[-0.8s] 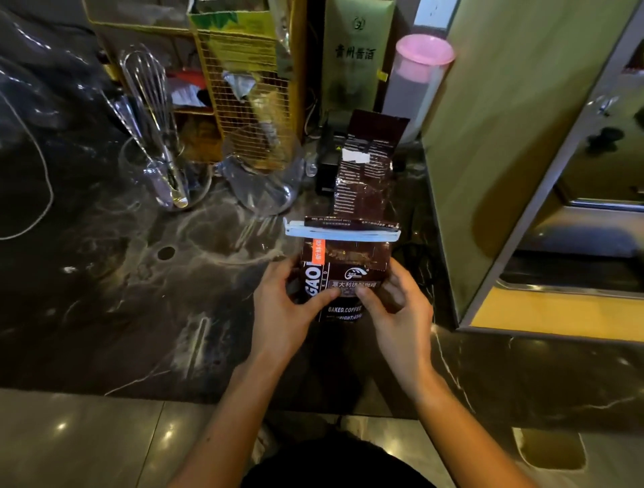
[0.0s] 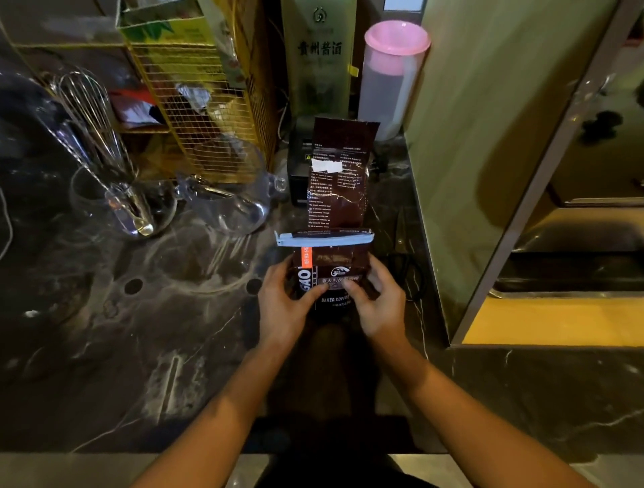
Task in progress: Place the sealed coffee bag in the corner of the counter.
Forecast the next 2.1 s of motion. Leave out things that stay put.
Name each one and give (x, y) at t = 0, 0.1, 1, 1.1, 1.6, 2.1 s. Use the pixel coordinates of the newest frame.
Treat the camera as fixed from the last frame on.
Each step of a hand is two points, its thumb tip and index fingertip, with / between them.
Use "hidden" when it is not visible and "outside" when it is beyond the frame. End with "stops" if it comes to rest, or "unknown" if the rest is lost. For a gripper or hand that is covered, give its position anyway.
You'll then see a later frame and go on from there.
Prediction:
brown coffee bag with light blue sealing clip: (329, 270) (329, 260) (351, 234) (353, 232) (344, 232) (327, 229)
left hand: (327, 283)/(299, 254) (327, 275)/(300, 245) (346, 244)/(324, 216) (348, 243)/(326, 217) (340, 241)/(316, 219) (328, 242)/(298, 217)
right hand: (345, 280)/(361, 250) (343, 272)/(360, 243) (363, 245)/(381, 223) (360, 241)/(382, 221) (354, 242)/(365, 217) (342, 243)/(352, 213)

